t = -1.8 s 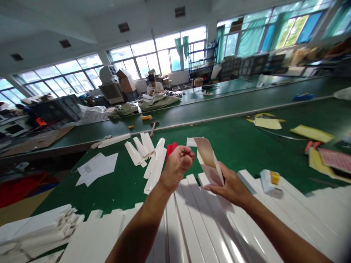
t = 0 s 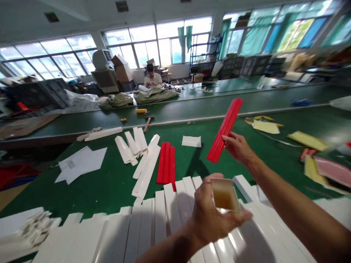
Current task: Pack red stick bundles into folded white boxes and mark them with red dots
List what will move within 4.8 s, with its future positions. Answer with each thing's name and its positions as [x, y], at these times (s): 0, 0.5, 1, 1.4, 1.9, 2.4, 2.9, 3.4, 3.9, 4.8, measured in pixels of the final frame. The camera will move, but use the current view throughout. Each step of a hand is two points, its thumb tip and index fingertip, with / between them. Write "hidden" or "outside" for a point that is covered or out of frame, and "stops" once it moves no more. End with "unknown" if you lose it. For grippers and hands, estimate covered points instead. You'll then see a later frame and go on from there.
long white carton: [224, 199] [273, 194] [276, 199] [272, 189] [265, 192] [257, 180] [253, 196] [255, 200] [256, 205] [261, 209]
red stick bundle: [225, 130] outside [334, 142] [283, 195] [263, 189] hidden hidden hidden hidden hidden
left hand: [253, 220]/[220, 179] [299, 215]/[269, 172] [300, 207]/[271, 169] [292, 209]/[255, 162] [283, 208]/[244, 166] [266, 187]/[265, 181] [274, 197]/[264, 173] [266, 185]/[273, 175] [260, 192]/[270, 178] [254, 194]/[273, 184]
right hand: [221, 138]/[221, 138] outside [294, 209]/[279, 183] [291, 201]/[283, 189] [289, 187]/[250, 174] [262, 178]/[261, 166] [265, 186]/[258, 168] [236, 188]/[245, 168] [237, 191]/[244, 169] [281, 195]/[279, 199]

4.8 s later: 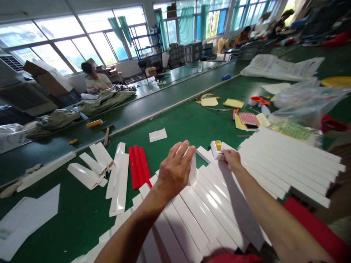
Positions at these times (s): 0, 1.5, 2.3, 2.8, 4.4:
long white carton: [192, 169] [190, 163] [192, 153] [192, 155] [202, 158]
left hand: [189, 161]/[195, 148] [183, 160]/[187, 147] [184, 158]/[173, 138] [181, 166]/[184, 144] [81, 167]/[98, 166]
right hand: [222, 149]/[222, 152] [214, 153]/[214, 157] [178, 153]/[189, 149] [181, 152]/[190, 153] [168, 182]/[171, 157]

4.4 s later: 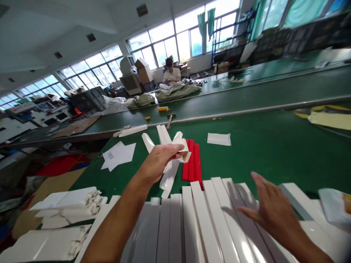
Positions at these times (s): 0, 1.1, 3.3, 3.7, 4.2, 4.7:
long white carton: [178, 148] [182, 205] [238, 192] [235, 199] [238, 202] [236, 206]
red stick bundle: [197, 162] [197, 162] [226, 163] [222, 163] hidden hidden
left hand: [180, 145]/[185, 149] [200, 213]/[176, 179] [263, 199]/[216, 163] [252, 200]/[222, 167] [226, 186]/[219, 162] [236, 192]/[241, 168]
right hand: [238, 203]/[250, 176] [202, 164]/[203, 169] [266, 175]/[236, 179] [242, 168]/[225, 161] [240, 173]/[237, 176] [216, 199]/[239, 163]

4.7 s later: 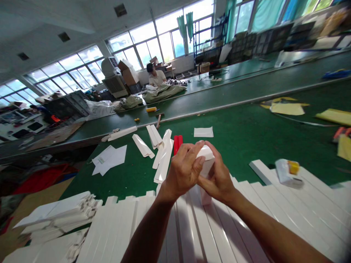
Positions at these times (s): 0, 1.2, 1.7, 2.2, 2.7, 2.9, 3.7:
long white carton: [206, 171] [213, 174] [220, 174] [220, 177] [215, 175] [205, 174] [212, 171]
left hand: [203, 160]/[206, 143] [208, 162]/[219, 148] [207, 161]/[222, 149] [207, 165]/[221, 152] [204, 164]/[217, 150] [202, 161]/[211, 146] [217, 164]/[214, 136]
right hand: [195, 172]/[209, 143] [200, 169]/[203, 145] [278, 160]/[275, 154] [299, 169]/[297, 173] [293, 180]/[292, 182] unknown

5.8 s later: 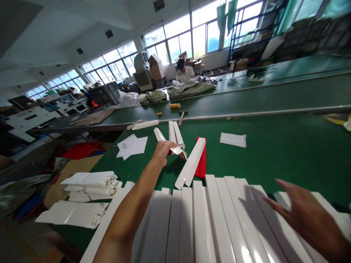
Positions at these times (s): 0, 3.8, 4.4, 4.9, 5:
long white carton: [175, 149] [293, 212] [296, 208] [283, 208] [283, 212]
left hand: [177, 142]/[176, 147] [346, 234]/[276, 180] [340, 238]/[289, 188] [280, 197]/[276, 183] [286, 210]/[274, 179]

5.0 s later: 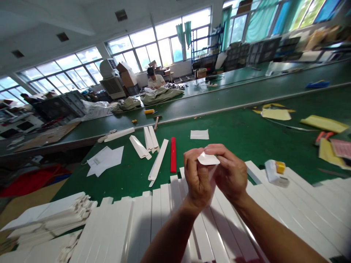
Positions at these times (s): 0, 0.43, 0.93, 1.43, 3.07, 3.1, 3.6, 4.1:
long white carton: [208, 172] [209, 174] [209, 185] [209, 179] [218, 174] [217, 174] [214, 174] [209, 176]
left hand: [204, 168]/[202, 153] [211, 164]/[211, 147] [216, 165]/[220, 150] [210, 168]/[213, 144] [208, 168]/[217, 156] [207, 168]/[216, 156] [207, 167]/[214, 153] [210, 163]/[210, 144]
right hand: [219, 157]/[209, 156] [196, 173]/[210, 149] [198, 173]/[200, 154] [197, 172]/[200, 149] unknown

